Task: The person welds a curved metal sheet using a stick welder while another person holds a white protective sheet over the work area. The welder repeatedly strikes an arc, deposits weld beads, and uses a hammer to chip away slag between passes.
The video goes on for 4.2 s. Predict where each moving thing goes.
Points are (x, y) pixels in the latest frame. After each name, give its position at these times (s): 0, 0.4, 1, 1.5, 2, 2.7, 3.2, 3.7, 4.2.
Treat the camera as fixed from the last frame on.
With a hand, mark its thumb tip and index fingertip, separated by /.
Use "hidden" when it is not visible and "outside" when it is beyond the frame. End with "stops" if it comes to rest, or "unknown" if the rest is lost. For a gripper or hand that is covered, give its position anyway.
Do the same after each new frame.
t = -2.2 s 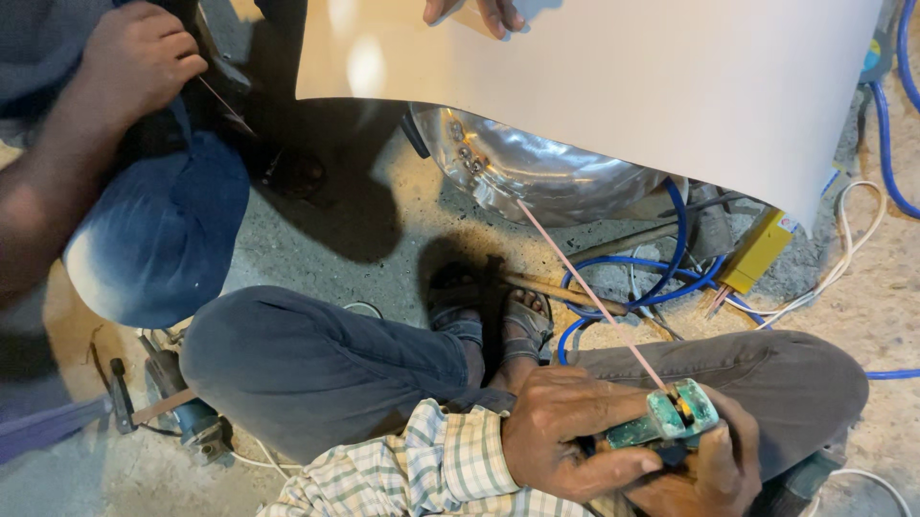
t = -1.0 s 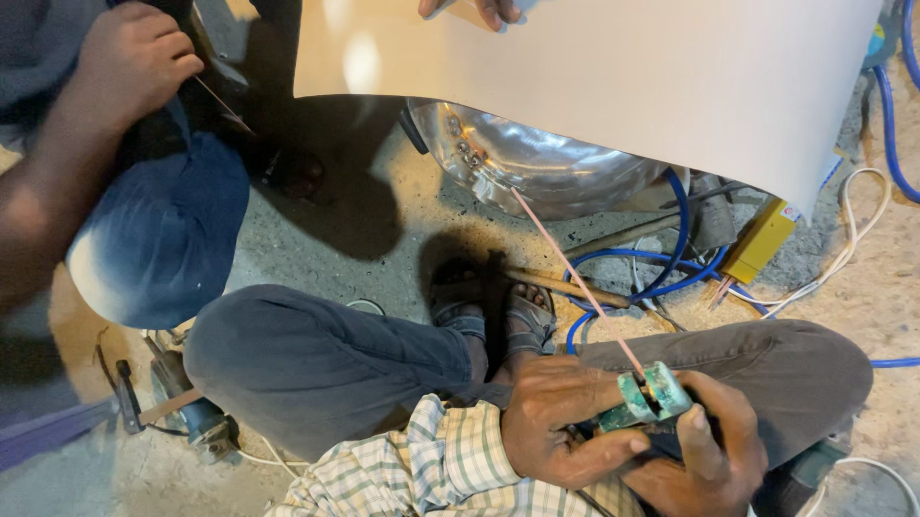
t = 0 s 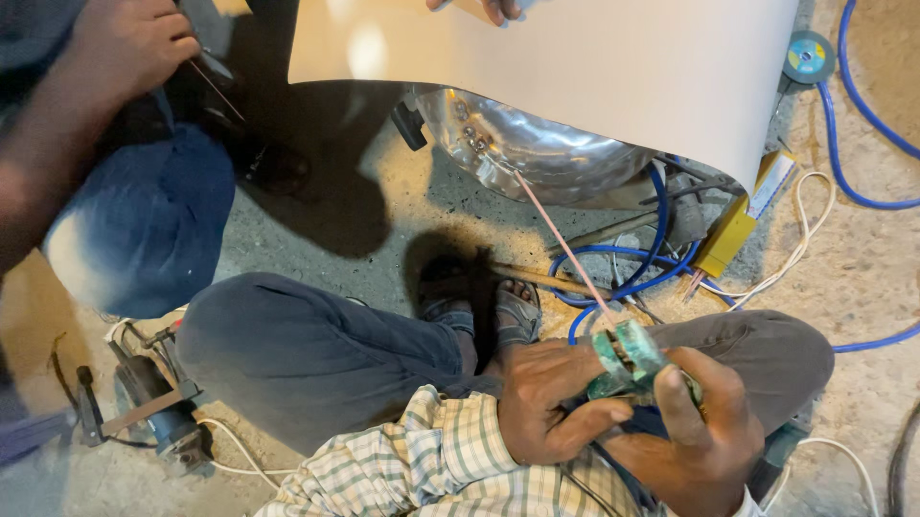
green electrode holder with welding rod: (630, 368) (658, 371) (665, 365) (711, 391) (676, 385) (682, 381) (648, 387) (636, 375) (683, 397)
left hand: (627, 416)/(627, 368) (653, 430)/(648, 372) (654, 434)/(647, 365) (653, 438)/(660, 376) (634, 411)/(646, 373) (641, 411)/(651, 371) (618, 405)/(631, 376) (624, 405)/(626, 378) (653, 442)/(656, 384)
right hand: (603, 409)/(668, 376) (618, 421)/(710, 386) (639, 399)/(710, 386) (644, 407)/(740, 394) (621, 416)/(731, 395) (620, 411)/(731, 394) (615, 411)/(674, 396) (616, 415)/(676, 406) (641, 422)/(732, 414)

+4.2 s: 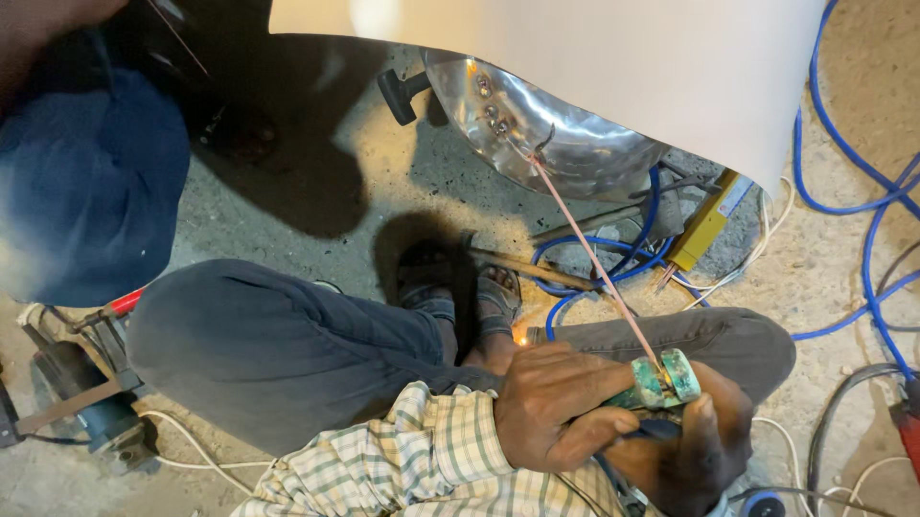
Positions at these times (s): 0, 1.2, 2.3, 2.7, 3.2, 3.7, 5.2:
green electrode holder with welding rod: (655, 386) (681, 393) (585, 373) (609, 364) (613, 364) (591, 317) (739, 307)
left hand: (629, 429)/(633, 374) (629, 429)/(648, 372) (567, 401)/(573, 359) (591, 395)/(598, 353) (587, 393)/(600, 348) (509, 363)/(542, 340) (681, 371)/(668, 311)
right hand: (610, 408)/(703, 403) (616, 392)/(714, 365) (550, 418)/(616, 363) (577, 411)/(640, 350) (573, 419)/(649, 350) (547, 364)/(622, 287) (662, 359)/(748, 281)

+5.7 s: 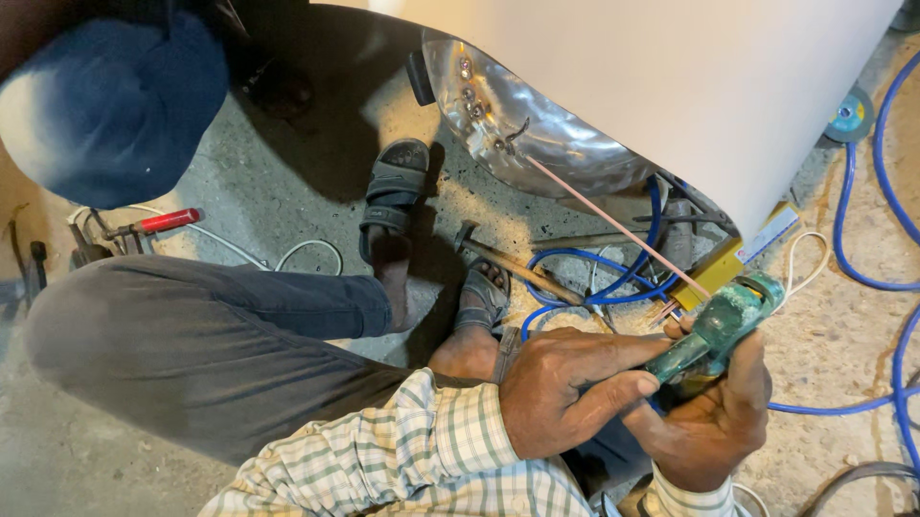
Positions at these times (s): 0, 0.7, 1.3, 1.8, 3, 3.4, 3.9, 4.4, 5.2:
green electrode holder with welding rod: (712, 333) (698, 326) (718, 347) (690, 327) (685, 323) (678, 316) (693, 326) (677, 318) (683, 319)
left hand: (647, 384)/(658, 348) (636, 375)/(648, 334) (645, 390)/(656, 351) (627, 376)/(637, 337) (624, 379)/(635, 335) (620, 375)/(630, 329) (628, 382)/(642, 338) (619, 376)/(627, 333) (622, 379)/(633, 336)
right hand: (622, 388)/(755, 341) (615, 376)/(733, 336) (621, 389)/(740, 330) (605, 377)/(728, 323) (601, 378)/(722, 325) (601, 365)/(714, 314) (609, 385)/(726, 327) (598, 375)/(714, 313) (600, 375)/(717, 315)

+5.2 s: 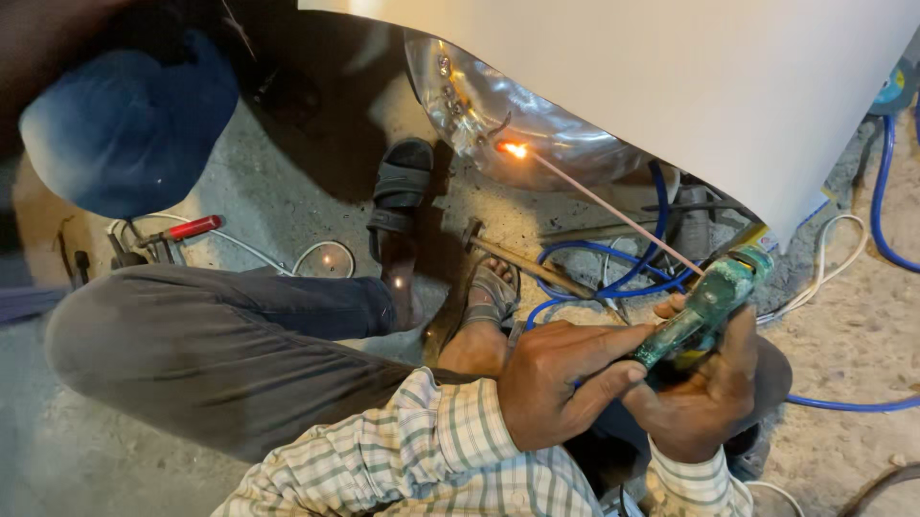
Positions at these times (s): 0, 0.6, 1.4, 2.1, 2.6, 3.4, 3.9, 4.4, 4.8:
left hand: (635, 375)/(647, 330) (618, 375)/(637, 322) (629, 373)/(641, 333) (629, 373)/(641, 332) (613, 379)/(632, 332) (627, 373)/(636, 328) (636, 377)/(648, 333) (630, 372)/(637, 330) (635, 378)/(646, 332)
right hand: (617, 370)/(740, 306) (629, 365)/(712, 296) (614, 373)/(734, 306) (615, 372)/(732, 303) (617, 372)/(733, 301) (615, 362)/(716, 290) (631, 376)/(746, 303) (620, 369)/(730, 299) (628, 376)/(742, 293)

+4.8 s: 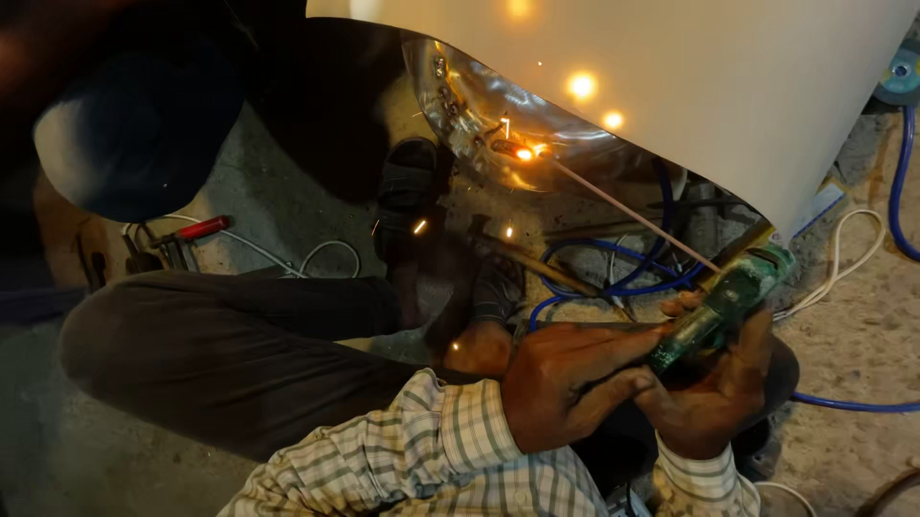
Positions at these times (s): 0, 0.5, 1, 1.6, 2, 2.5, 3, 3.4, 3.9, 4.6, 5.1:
green electrode holder with welding rod: (722, 309) (708, 307) (720, 300) (706, 297) (718, 282) (712, 299) (713, 295) (717, 304) (711, 298) (712, 301) (738, 292)
left hand: (642, 377)/(652, 331) (633, 372)/(643, 329) (637, 375)/(652, 330) (634, 372)/(639, 330) (641, 371)/(660, 326) (631, 371)/(639, 331) (622, 374)/(641, 327) (632, 375)/(638, 333) (620, 374)/(638, 330) (627, 371)/(632, 329) (608, 384)/(634, 333)
right hand: (635, 375)/(753, 291) (621, 364)/(738, 294) (632, 370)/(745, 299) (623, 362)/(738, 293) (638, 359)/(752, 293) (619, 362)/(733, 296) (639, 360)/(725, 292) (624, 366)/(735, 298) (614, 362)/(724, 292) (612, 365)/(728, 293) (636, 346)/(701, 294)

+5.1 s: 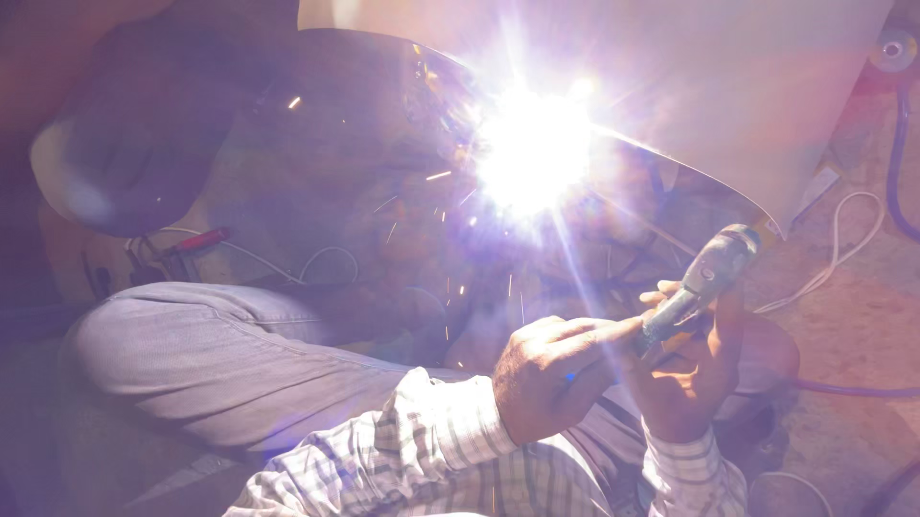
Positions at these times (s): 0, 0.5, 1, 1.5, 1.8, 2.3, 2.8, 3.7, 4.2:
green electrode holder with welding rod: (700, 287) (674, 301) (653, 318) (764, 400) (798, 327) (786, 332) (775, 331) stops
wooden-handled hammer: (525, 259) (525, 259) (525, 259) (525, 259) (525, 259) (525, 259) (516, 256) (410, 289) (443, 264)
left hand: (607, 377)/(631, 326) (624, 367)/(633, 327) (632, 389)/(638, 346) (570, 421)/(591, 388) (478, 384)/(503, 356) (287, 295)/(286, 275) (336, 296)/(339, 257) (371, 76)/(364, 48) (375, 83)/(371, 56)
right hand: (639, 337)/(703, 283) (617, 359)/(732, 293) (626, 379)/(709, 284) (824, 436)/(805, 389) (891, 335)/(836, 314) outside (559, 265)/(555, 245) (612, 243)/(635, 214) (617, 237)/(642, 204)

